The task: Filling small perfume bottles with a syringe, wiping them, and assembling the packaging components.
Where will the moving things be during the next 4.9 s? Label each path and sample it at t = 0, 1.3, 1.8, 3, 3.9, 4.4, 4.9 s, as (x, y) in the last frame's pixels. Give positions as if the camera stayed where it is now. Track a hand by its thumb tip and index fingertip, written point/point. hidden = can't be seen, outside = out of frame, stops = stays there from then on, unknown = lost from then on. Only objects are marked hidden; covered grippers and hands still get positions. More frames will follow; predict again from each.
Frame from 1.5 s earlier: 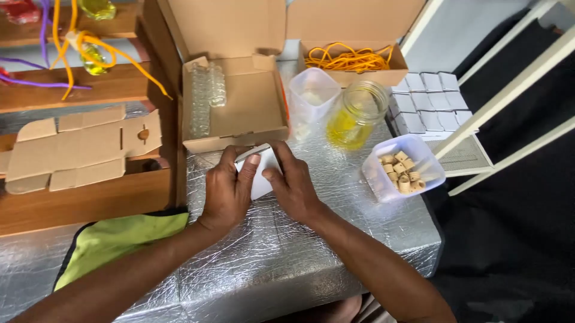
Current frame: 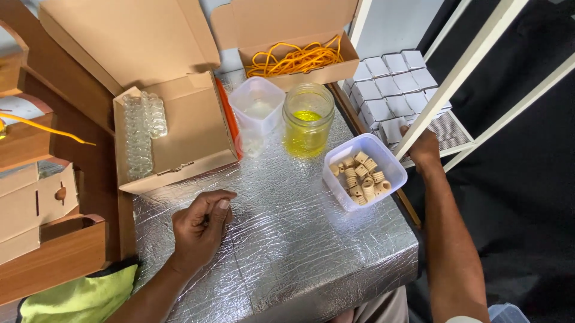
small white carton: (394, 131) (375, 132) (384, 130) hidden hidden hidden hidden
green cloth with black trim: (76, 298) (76, 298) (76, 298) (76, 298) (97, 322) (195, 219) (210, 218)
small clear glass bottle: hidden hidden hidden (158, 128) (188, 201) hidden hidden
left hand: (227, 205)/(233, 197) (370, 188)/(379, 172) (418, 210)/(421, 213) (160, 205)/(163, 213) outside (150, 203)/(148, 197) (182, 192)/(184, 198)
right hand: (402, 128)/(402, 140) (393, 135)/(395, 136) (442, 142)/(432, 130) (161, 133)/(162, 121) (192, 210)/(182, 196) (200, 186)/(182, 171) (210, 192)/(192, 181)

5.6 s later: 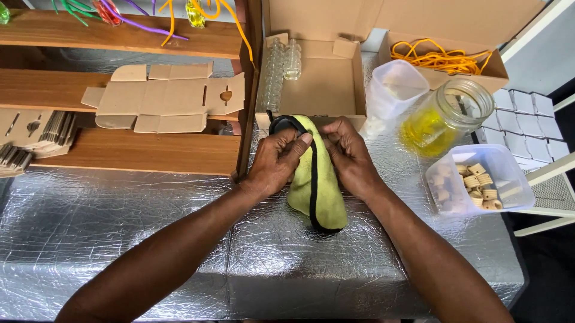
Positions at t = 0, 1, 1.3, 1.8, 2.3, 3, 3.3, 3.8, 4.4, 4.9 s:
green cloth with black trim: (314, 178) (301, 175) (306, 173) (335, 159) (308, 165) (314, 166) (301, 165) (305, 164) stops
left hand: (304, 135)/(301, 153) (297, 130)/(288, 157) (295, 129)/(288, 155) (298, 129)/(293, 157) (300, 127)/(295, 154) (301, 129)/(295, 157) (296, 127)/(294, 153) stops
right hand: (326, 139)/(323, 131) (319, 142)/(312, 132) (309, 165)/(309, 139) (320, 150)/(319, 156) (306, 161)/(307, 132) (311, 149)/(308, 131) (318, 160)/(311, 142) (303, 161)/(307, 139) (306, 158)/(309, 147) (299, 168)/(300, 163)

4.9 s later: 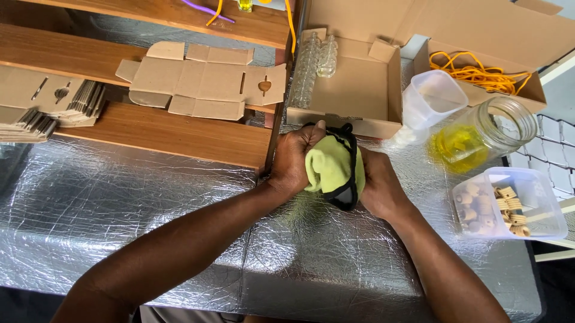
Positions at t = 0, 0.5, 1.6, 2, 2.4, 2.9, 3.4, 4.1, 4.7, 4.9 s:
green cloth with black trim: (335, 167) (337, 161) (347, 198) (336, 171) (342, 194) (344, 188) (341, 181) (335, 194) (353, 190) (348, 188)
small clear glass bottle: hidden hidden (375, 131) (375, 129) (355, 136) (335, 124) hidden hidden (352, 143) hidden
left hand: (325, 125)/(319, 154) (330, 122)/(329, 149) (363, 165)/(351, 162) (340, 127)/(336, 137) (353, 143)/(343, 122) (331, 124)/(339, 107) (345, 137)/(342, 125) (351, 150)/(355, 134) (349, 151)/(365, 127) (349, 153)/(358, 139)
right hand: (328, 168)/(329, 163) (348, 148)/(350, 134) (378, 137)/(382, 123) (375, 136)/(383, 120) (353, 144)/(363, 124) (358, 150)/(357, 151) (355, 143)/(353, 128) (368, 143)/(355, 165) (379, 127)/(367, 160) (377, 131)/(366, 164)

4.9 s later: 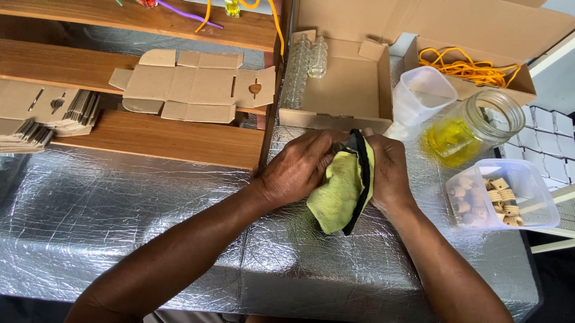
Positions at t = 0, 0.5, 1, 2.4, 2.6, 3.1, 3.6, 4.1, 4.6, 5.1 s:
green cloth with black trim: (341, 187) (327, 203) (331, 204) (340, 202) (351, 198) (341, 198) (342, 203) (340, 191) (350, 194) (351, 195)
left hand: (339, 152)/(348, 137) (337, 143)/(341, 165) (333, 145)/(335, 160) (339, 148)/(331, 169) (344, 160)/(335, 148) (336, 143)/(337, 154) (335, 147)/(332, 163) (323, 136)/(329, 136) (339, 149)/(343, 149) (324, 138)/(335, 151)
right hand: (368, 130)/(358, 162) (357, 142)/(361, 171) (358, 144)/(358, 169) (346, 149)/(360, 168) (356, 139)/(352, 165) (353, 136)/(350, 164) (337, 156)/(351, 164) (331, 151)/(348, 146) (365, 134)/(352, 149) (381, 119)/(360, 136)

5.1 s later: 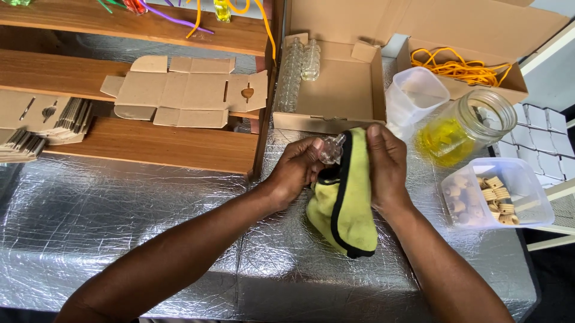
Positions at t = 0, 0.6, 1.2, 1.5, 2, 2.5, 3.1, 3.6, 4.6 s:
green cloth with black trim: (344, 197) (337, 196) (338, 189) (335, 195) (333, 200) (337, 196) (334, 185) (257, 240) (257, 240)
small clear glass bottle: (331, 149) (326, 146) (322, 142) (322, 144) (320, 140) (321, 143) (321, 140) (331, 164) hidden
left hand: (318, 140)/(328, 153) (322, 136)/(324, 161) (310, 130)/(323, 149) (317, 139)/(330, 140) (311, 132)/(322, 149) (309, 134)/(318, 151) (311, 124)/(323, 151) (365, 192)/(358, 157) (341, 167)/(354, 138)
right hand: (372, 121)/(352, 138) (334, 150)/(334, 143) (357, 129)/(350, 117) (346, 143)/(346, 144) (323, 157)/(332, 141) (344, 142)/(357, 140) (354, 134)/(368, 135) (307, 197)/(296, 174) (417, 107)/(407, 99)

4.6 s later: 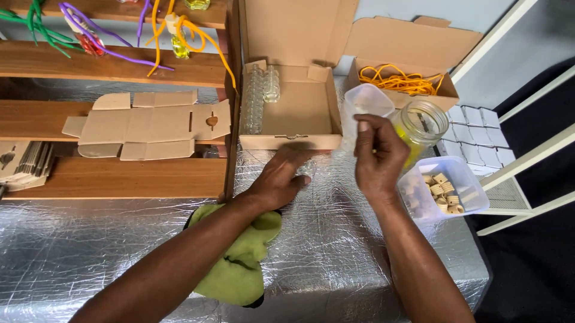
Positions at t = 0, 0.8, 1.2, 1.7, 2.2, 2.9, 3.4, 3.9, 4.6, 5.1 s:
plastic syringe: hidden hidden (393, 73) (457, 184) (472, 201) (470, 186) (486, 182) (460, 95) (422, 111) (417, 117)
glass jar of yellow liquid: (419, 131) (419, 131) (419, 131) (419, 131) (416, 139) (408, 146) (399, 151) (397, 148) (395, 154) (397, 154)
left hand: (309, 180)/(318, 153) (310, 188)/(316, 152) (311, 193)/(318, 151) (326, 187)/(337, 162) (401, 153)/(415, 140) (404, 136)/(413, 142) (391, 124)/(415, 124) (410, 111)/(409, 105) (413, 134)/(401, 128) (413, 136)/(401, 130)
right hand: (366, 122)/(357, 116) (361, 119)/(354, 117) (398, 88)/(398, 80) (448, 191)/(462, 185) (465, 200)/(474, 195) (465, 179)/(471, 176) (482, 178)/(486, 172) (449, 112)/(463, 76) (414, 114)/(428, 105) (422, 119)/(424, 116)

